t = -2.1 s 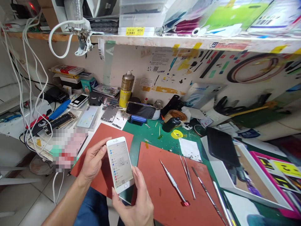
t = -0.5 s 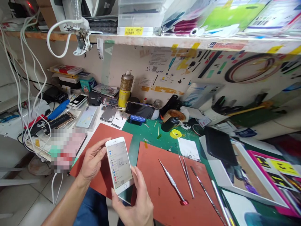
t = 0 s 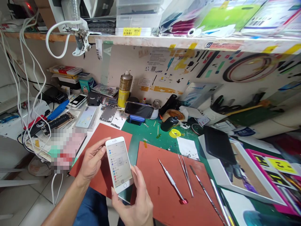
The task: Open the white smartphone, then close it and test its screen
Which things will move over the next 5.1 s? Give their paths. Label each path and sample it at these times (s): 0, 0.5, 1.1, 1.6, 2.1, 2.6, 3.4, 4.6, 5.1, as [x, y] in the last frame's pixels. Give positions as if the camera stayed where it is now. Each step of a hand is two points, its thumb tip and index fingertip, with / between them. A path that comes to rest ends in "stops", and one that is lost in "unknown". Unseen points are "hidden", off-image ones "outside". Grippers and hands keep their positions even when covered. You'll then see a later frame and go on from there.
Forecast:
white smartphone: [119, 164] [119, 164] [120, 162] [113, 158] stops
left hand: [106, 147]/[108, 138] [105, 146]/[108, 138] [104, 145]/[109, 136] [104, 147]/[121, 149] [107, 149]/[121, 148] stops
right hand: [116, 187]/[136, 168] [116, 187]/[136, 168] [116, 185]/[137, 166] [121, 191]/[124, 175] [119, 198]/[115, 182] [117, 190]/[116, 176] [118, 194]/[114, 181] [122, 199]/[116, 188] [111, 197]/[109, 181]

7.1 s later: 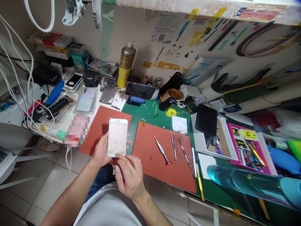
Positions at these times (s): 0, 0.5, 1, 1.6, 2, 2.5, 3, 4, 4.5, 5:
right hand: [118, 168]/[116, 161] [117, 167]/[117, 157] [115, 166]/[116, 155] [118, 171]/[118, 163] [116, 167]/[115, 160] [115, 165]/[114, 156] [116, 167]/[115, 159] [129, 152]/[128, 156] [127, 153]/[127, 156] [114, 156]/[116, 151]

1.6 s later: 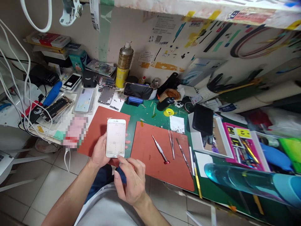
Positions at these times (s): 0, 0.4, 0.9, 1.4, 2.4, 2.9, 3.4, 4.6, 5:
left hand: [108, 133]/[119, 128] [109, 133]/[120, 128] [109, 133]/[120, 128] [109, 133]/[120, 128] [109, 132]/[121, 129] [108, 133]/[121, 130] [107, 133]/[118, 127] [113, 138]/[113, 126] [106, 133]/[117, 127]
right hand: [118, 172]/[118, 164] [116, 168]/[114, 160] [114, 166]/[113, 157] [115, 167]/[115, 160] [128, 153]/[128, 157] [126, 154]/[126, 156] [114, 157]/[115, 151] stops

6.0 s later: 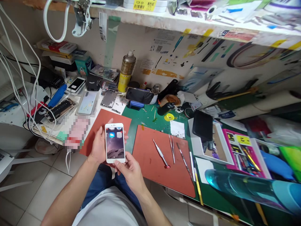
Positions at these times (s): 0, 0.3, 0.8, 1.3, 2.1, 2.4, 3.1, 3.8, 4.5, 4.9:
white smartphone: [115, 143] [115, 143] [114, 142] [115, 141] [114, 142] [114, 142] [122, 138] [119, 139] [120, 139] [121, 140]
left hand: [104, 127]/[114, 121] [106, 121]/[118, 118] [106, 121]/[117, 118] [106, 121]/[118, 118] [105, 122]/[117, 119] [105, 122]/[117, 119] [113, 132]/[124, 131] [111, 133]/[123, 133] [112, 133]/[123, 134] [113, 134]/[124, 136]
right hand: [115, 160]/[116, 158] [116, 159]/[116, 157] [116, 158]/[115, 156] [117, 158]/[116, 157] [116, 158]/[116, 157] [116, 158]/[116, 157] [120, 156]/[119, 153] [112, 167]/[111, 158] [123, 167]/[121, 162] [120, 162]/[119, 153]

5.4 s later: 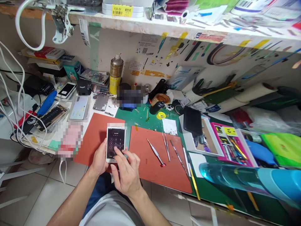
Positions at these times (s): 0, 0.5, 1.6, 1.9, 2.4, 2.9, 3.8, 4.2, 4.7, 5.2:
left hand: [108, 139]/[119, 139] [108, 139]/[118, 137] [107, 139]/[118, 138] [107, 139]/[116, 137] [107, 139]/[119, 136] [113, 150]/[117, 135] [112, 143]/[116, 135] [109, 140]/[118, 137] stops
right hand: [115, 165]/[113, 157] [119, 171]/[116, 166] [119, 162]/[120, 154] [117, 157]/[121, 148] [123, 168]/[120, 165] [121, 173]/[119, 168] [127, 163]/[124, 160] [125, 162]/[124, 155] [124, 162]/[123, 155] [130, 164]/[125, 161]

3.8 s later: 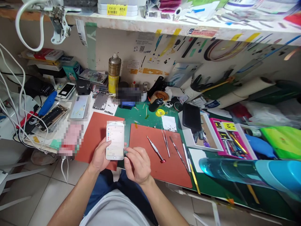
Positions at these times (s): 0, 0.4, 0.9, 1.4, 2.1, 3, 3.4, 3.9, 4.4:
left hand: [111, 140]/[116, 133] [109, 138]/[117, 134] stops
right hand: [127, 159]/[124, 156] [125, 158]/[123, 151] [124, 159]/[122, 151] [129, 160]/[125, 157] [119, 170]/[114, 163] [120, 169]/[116, 162] [120, 169]/[115, 160] [115, 166]/[114, 155] [120, 169]/[118, 161]

